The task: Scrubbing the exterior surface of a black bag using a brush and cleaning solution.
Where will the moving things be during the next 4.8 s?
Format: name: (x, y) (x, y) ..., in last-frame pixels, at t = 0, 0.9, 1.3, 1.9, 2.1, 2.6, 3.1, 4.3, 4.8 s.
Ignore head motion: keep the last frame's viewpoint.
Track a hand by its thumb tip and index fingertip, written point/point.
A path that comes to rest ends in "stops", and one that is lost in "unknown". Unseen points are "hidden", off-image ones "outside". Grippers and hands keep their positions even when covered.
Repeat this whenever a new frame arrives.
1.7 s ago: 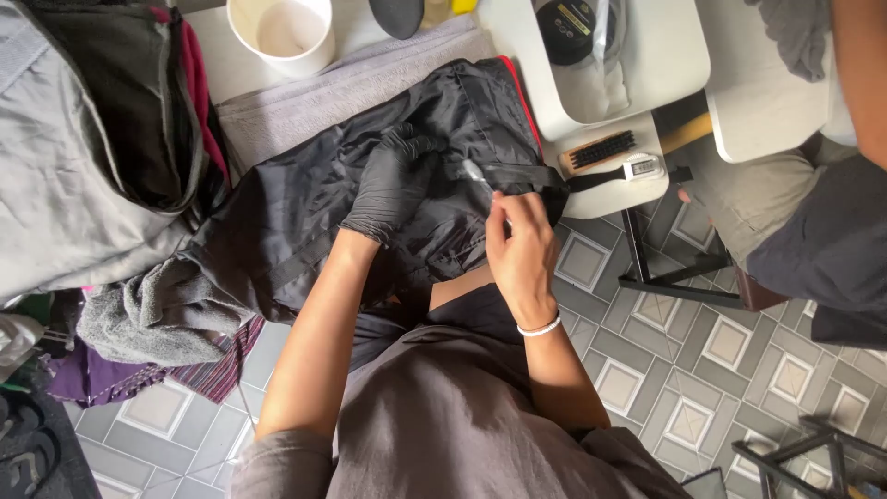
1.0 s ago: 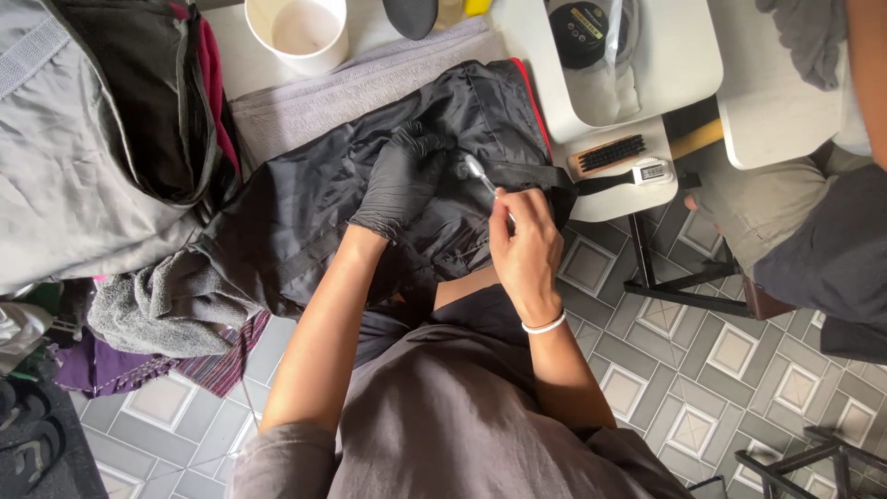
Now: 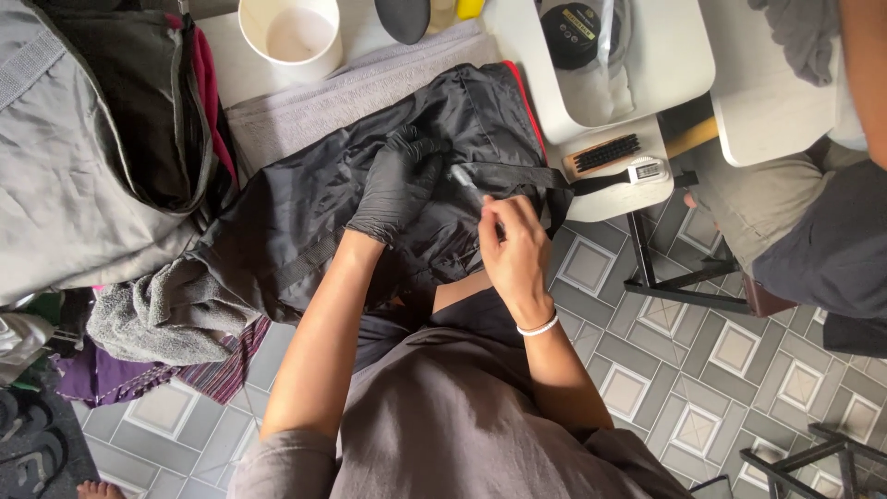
toothbrush with white bristles: (477, 193) (488, 189) (492, 192) (482, 201) (488, 199) (490, 200) (491, 192) (522, 198) (532, 199)
left hand: (440, 158)/(449, 148) (448, 160)/(449, 148) (449, 163)/(447, 149) (447, 164)/(447, 150) (450, 164)/(448, 148) (454, 168)/(449, 149) stops
right hand: (489, 208)/(483, 216) (501, 206)/(494, 210) (504, 206)/(498, 215) (492, 212)/(490, 220) (499, 213)/(495, 220) (501, 213)/(499, 221) (502, 208)/(495, 214) (528, 215)/(523, 225) (539, 213)/(533, 225)

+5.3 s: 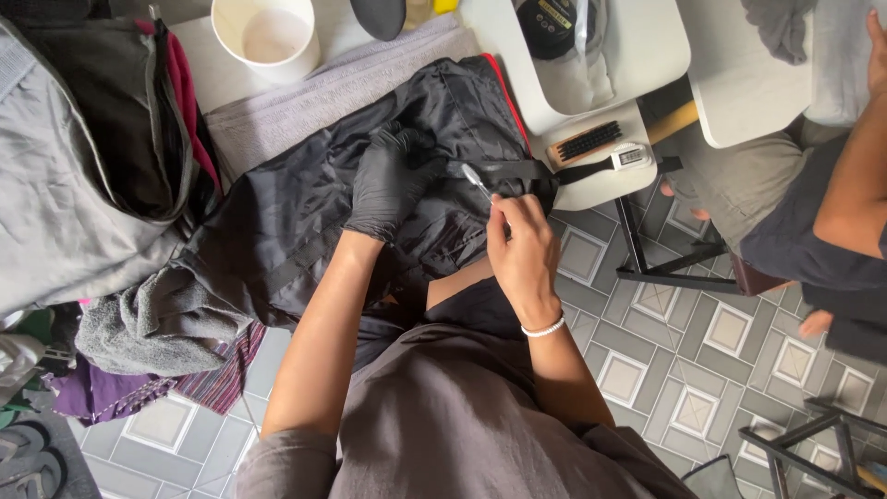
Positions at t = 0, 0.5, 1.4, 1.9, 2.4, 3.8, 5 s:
toothbrush with white bristles: (486, 193) (520, 193) (457, 194) (515, 189) (510, 185) (450, 76) (447, 83)
fluffy gray cloth: (155, 326) (155, 326) (155, 326) (155, 326) (155, 326) (380, 212) (371, 220)
left hand: (445, 164)/(431, 149) (442, 162)/(430, 147) (422, 153)/(428, 146) (437, 160)/(429, 148) (431, 162)/(427, 147) (390, 211)/(389, 197) (443, 196)/(432, 176)
right hand: (495, 204)/(492, 212) (527, 206)/(526, 221) (473, 205)/(467, 217) (521, 198)/(518, 209) (519, 200)/(516, 202) (470, 95)/(454, 94) (470, 105)/(454, 102)

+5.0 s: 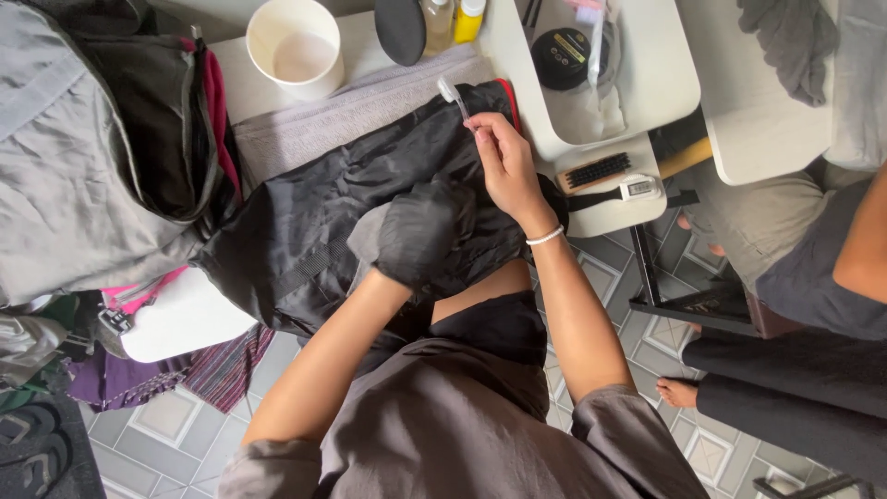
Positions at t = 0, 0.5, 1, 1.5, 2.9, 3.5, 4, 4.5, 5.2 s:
black bag with red trim: (388, 211) (377, 224) (374, 224) (387, 227) (408, 213) (402, 221) (461, 242) (424, 270) (401, 243)
toothbrush with white bristles: (462, 108) (462, 111) (469, 111) (497, 162) (574, 212) (554, 229) hidden hidden (332, 162)
fluffy gray cloth: (381, 233) (155, 296) (151, 317) stops
left hand: (452, 214)/(443, 194) (155, 290)/(107, 308) (195, 331)/(129, 326) (222, 294)/(173, 273) (465, 209)/(469, 145) (473, 123)/(466, 125) (513, 261)/(520, 165) (336, 238)/(302, 196) (319, 156)/(271, 117)
right hand: (482, 129)/(468, 125) (480, 133)/(469, 125) (488, 136)/(477, 124) (496, 182)/(504, 167) (553, 223)/(559, 215) (523, 244)/(545, 243) (540, 286)/(561, 268) (518, 233)/(540, 193) (331, 160)/(341, 169)

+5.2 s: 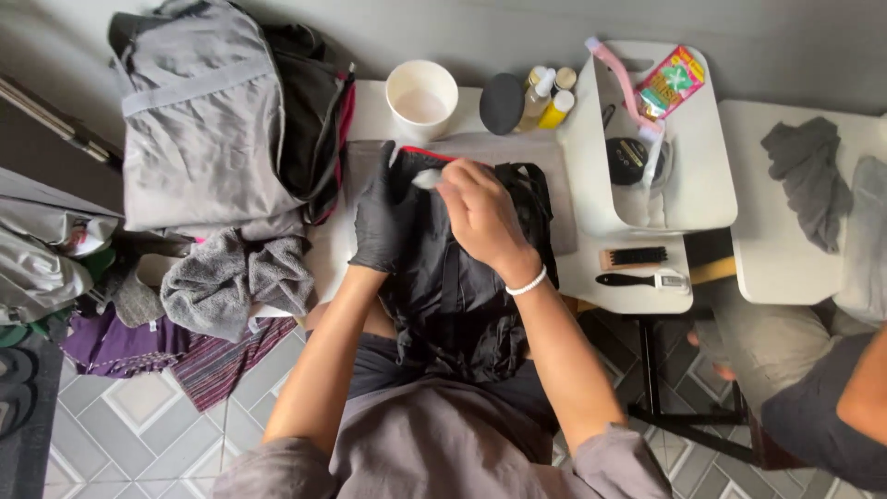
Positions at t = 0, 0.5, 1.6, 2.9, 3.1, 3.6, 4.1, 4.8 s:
black bag with red trim: (460, 270) (458, 259) (454, 245) stops
toothbrush with white bristles: (443, 183) (499, 183) (434, 91) (459, 163) (444, 171) (427, 176) (429, 171) (423, 184)
left hand: (416, 180)/(390, 140) (420, 191)/(410, 163) (418, 222)/(402, 163) (410, 168)/(409, 170) (407, 172)/(413, 173) (408, 200)/(410, 176) stops
right hand: (446, 180)/(447, 190) (508, 201)/(512, 210) (470, 100)/(465, 108) (476, 181)/(467, 172) (463, 180)/(454, 169) (453, 182)/(436, 176) (450, 185)/(434, 183) (450, 183)/(436, 187)

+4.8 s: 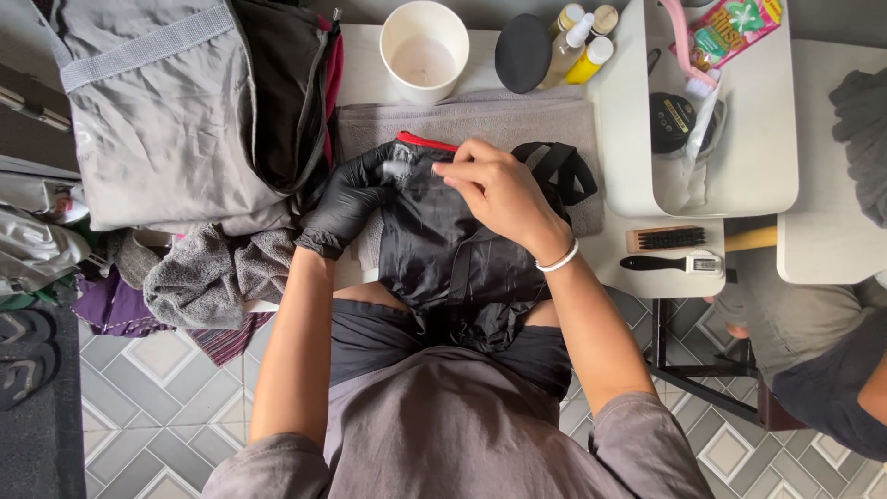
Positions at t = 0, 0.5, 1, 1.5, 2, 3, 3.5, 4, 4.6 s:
toothbrush with white bristles: (423, 169) (447, 153) (437, 184) (430, 164) (428, 158) (424, 161) (452, 172) (459, 170) (465, 168)
left hand: (404, 190)/(408, 146) (403, 188)/(407, 147) (403, 186)/(412, 152) (400, 191)/(406, 147) (399, 194)/(402, 141) (403, 195)/(405, 145) (420, 188)/(416, 153) (415, 200)/(414, 163) (417, 200)/(416, 164)
right hand: (454, 168)/(437, 173) (471, 170)/(454, 171) (465, 174)/(454, 179) (458, 169)/(444, 167) (450, 176)/(434, 176) (452, 171)/(436, 169) (481, 174)/(463, 167) (480, 183)/(469, 189) (486, 181)/(473, 185)

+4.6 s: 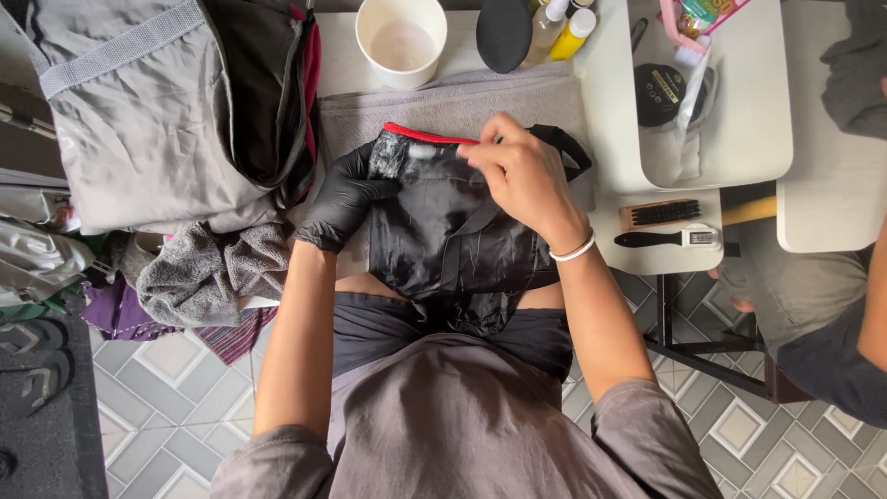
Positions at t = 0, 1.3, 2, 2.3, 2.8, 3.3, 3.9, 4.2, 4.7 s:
toothbrush with white bristles: (449, 152) (444, 144) (452, 163) (446, 178) (433, 182) (424, 161) (409, 169) (423, 145) (432, 38)
right hand: (471, 165)/(459, 169) (466, 160)/(451, 157) (475, 176)/(460, 177) (473, 177)/(460, 176) (461, 176)/(448, 174) (455, 162)/(439, 161) (439, 164)/(428, 172) (447, 157)/(433, 159) (454, 52)/(447, 46)

